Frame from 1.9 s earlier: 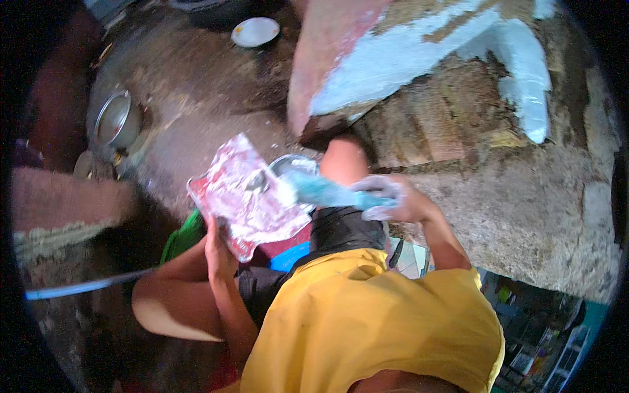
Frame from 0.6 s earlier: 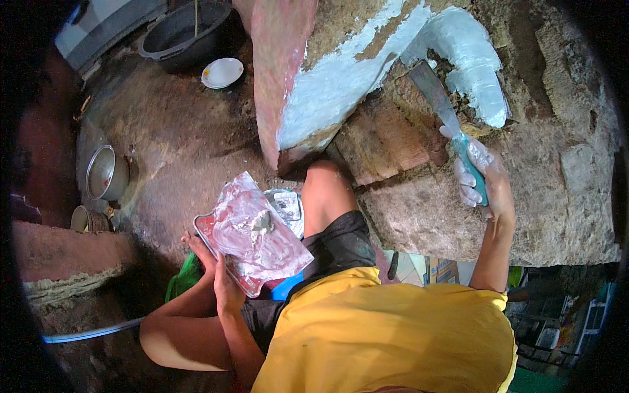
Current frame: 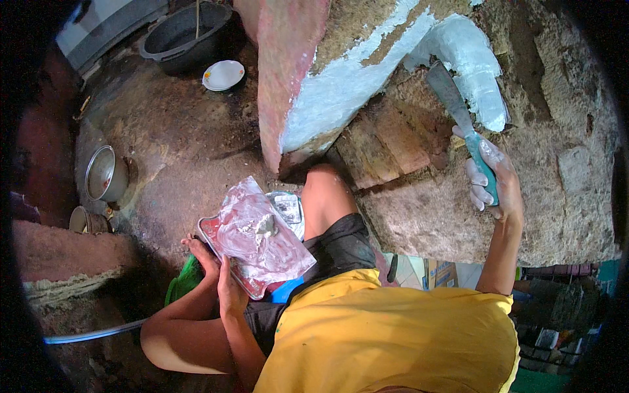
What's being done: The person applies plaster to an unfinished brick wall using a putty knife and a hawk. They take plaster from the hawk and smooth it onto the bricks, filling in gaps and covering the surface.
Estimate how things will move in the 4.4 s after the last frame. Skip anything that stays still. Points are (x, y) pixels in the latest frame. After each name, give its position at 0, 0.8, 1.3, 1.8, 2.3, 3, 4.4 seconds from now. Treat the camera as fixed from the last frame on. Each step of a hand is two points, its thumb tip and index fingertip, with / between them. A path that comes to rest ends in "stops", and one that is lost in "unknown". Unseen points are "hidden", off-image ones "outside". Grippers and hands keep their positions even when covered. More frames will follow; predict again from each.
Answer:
putty knife with teal handle: (466, 128) (464, 128) (467, 137) (479, 150) (478, 153) (457, 137) (441, 141)
left hand: (225, 257)/(237, 243) (219, 260)/(227, 247) (217, 254)/(224, 242) (222, 253)/(235, 240) stops
right hand: (485, 146)/(463, 132) (484, 148)/(463, 133) (493, 161)/(467, 144) (499, 176)/(473, 156) (498, 183)/(468, 158) (480, 160)/(448, 142) (460, 161)/(433, 148)

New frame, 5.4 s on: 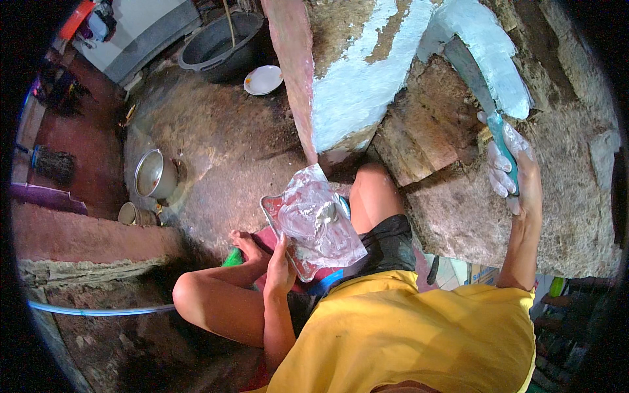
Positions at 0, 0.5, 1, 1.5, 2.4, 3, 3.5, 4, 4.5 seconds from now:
putty knife with teal handle: (489, 108) (493, 108) (493, 117) (492, 129) (371, 214) (382, 212) (387, 202) (384, 202) (364, 216)
plaster-smeared red hawk: (313, 224) (313, 224) (312, 223) (311, 222) (316, 226) (311, 229) (304, 226) (291, 222) (290, 222)
left hand: (282, 236)/(295, 229) (283, 238)/(298, 231) (284, 236)/(297, 229) (282, 236)/(295, 231) (267, 230)/(270, 219) (267, 232)/(270, 215) (261, 235)/(259, 221) (256, 232)/(265, 215) (250, 233)/(267, 212)
right hand: (510, 136)/(491, 120) (513, 137)/(495, 122) (513, 143)/(494, 129) (509, 152)/(488, 141) (397, 209)/(386, 219) (405, 203)/(399, 208) (415, 198)/(407, 203) (404, 198)/(395, 206) (392, 220)/(387, 210)

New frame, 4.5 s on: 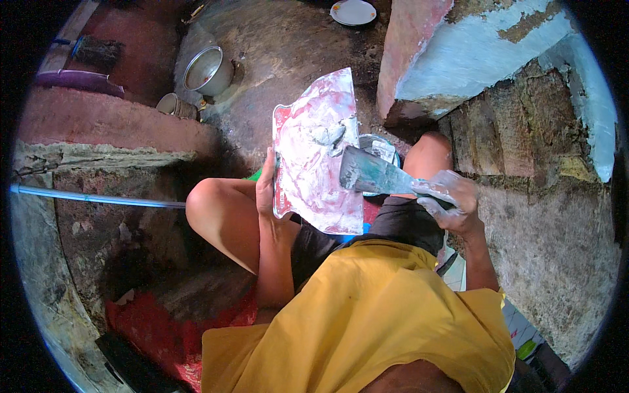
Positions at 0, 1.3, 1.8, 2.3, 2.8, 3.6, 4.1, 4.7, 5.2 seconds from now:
putty knife with teal handle: (398, 181) (414, 190) (409, 179) (424, 167) (495, 156) (544, 147) (547, 135) (561, 143) (558, 145)
plaster-smeared red hawk: (317, 154) (302, 133) (321, 142) (341, 175) (352, 170) (357, 172) (358, 174) stops
left hand: (271, 152)/(298, 136) (268, 158)/(284, 142) (285, 172)/(294, 156) (301, 178)/(306, 166) (303, 169)/(318, 161) (317, 172)/(328, 159) (319, 173)/(331, 164) (321, 175)/(335, 166) unknown
right hand: (425, 200)/(424, 187) (439, 215)/(430, 195) (431, 207)/(425, 186) (446, 195)/(444, 174) (494, 203)/(493, 177) (547, 185)/(543, 169) (551, 168)/(549, 147) (568, 178)/(561, 163) (564, 179)/(559, 158)

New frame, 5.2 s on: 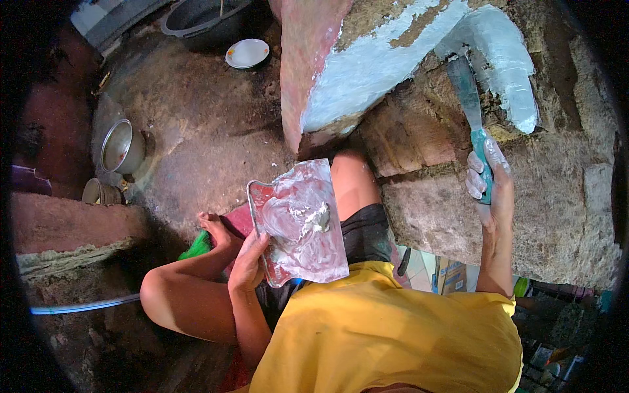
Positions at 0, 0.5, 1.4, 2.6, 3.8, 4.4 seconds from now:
putty knife with teal handle: (476, 126) (482, 128) (476, 135) (383, 216) (341, 193) (336, 180)
plaster-smeared red hawk: (296, 221) (296, 222) (333, 207) (319, 212) (247, 200) (268, 218)
right hand: (489, 152)/(479, 136) (494, 156)/(485, 135) (492, 162)/(480, 144) (403, 226)/(392, 225) (377, 213)/(362, 199) (372, 201)/(364, 186)

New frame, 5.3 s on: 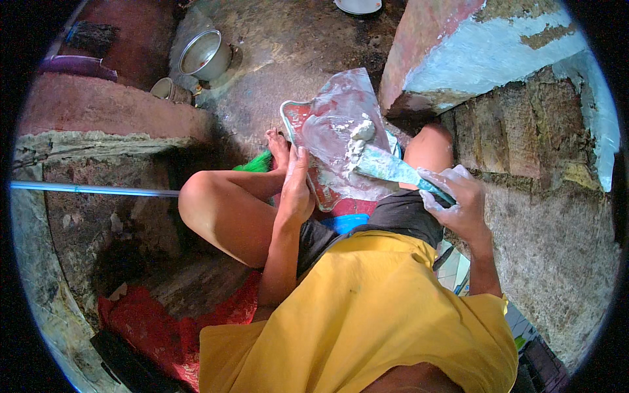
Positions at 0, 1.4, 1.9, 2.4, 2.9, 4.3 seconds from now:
putty knife with teal handle: (405, 174) (394, 176) (397, 158) (434, 153) (399, 165) (561, 143)
plaster-smeared red hawk: (339, 140) (336, 133) (331, 141) (335, 169) (351, 182) (348, 172)
left hand: (303, 148)/(305, 133) (305, 149)/(320, 134) (300, 159)/(312, 143) (291, 155)/(299, 142) (312, 156)/(323, 150) (307, 156)/(317, 154)
right hand: (428, 195)/(426, 172) (419, 198)/(418, 176) (418, 183)/(419, 161) (461, 173)/(457, 150) (432, 179)/(424, 159) (565, 174)/(565, 153)

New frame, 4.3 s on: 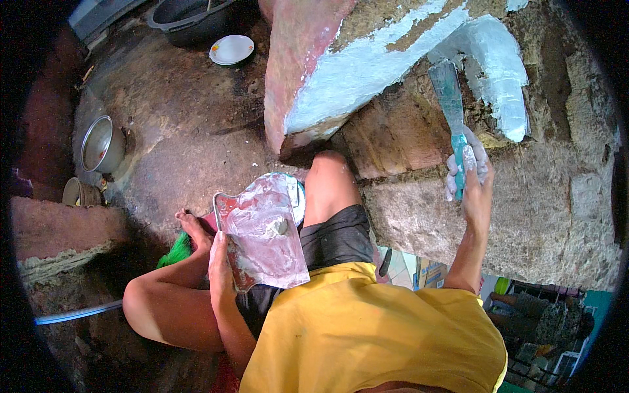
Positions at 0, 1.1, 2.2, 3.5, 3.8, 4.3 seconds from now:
putty knife with teal handle: (455, 125) (464, 130) (465, 130) (467, 139) (463, 133) (468, 146)
plaster-smeared red hawk: (261, 234) (264, 236) (296, 213) (419, 151) (414, 142) (408, 142)
left hand: (219, 235)/(228, 227) (225, 237)/(231, 228) (257, 216)/(264, 204) (381, 139)/(398, 135) (377, 136)/(392, 129) (370, 132)/(386, 127)
right hand: (468, 151)/(461, 130) (475, 158)/(470, 141) (477, 153)/(476, 131) (473, 158)/(472, 132) (472, 157)/(471, 131) (478, 175)/(475, 151)

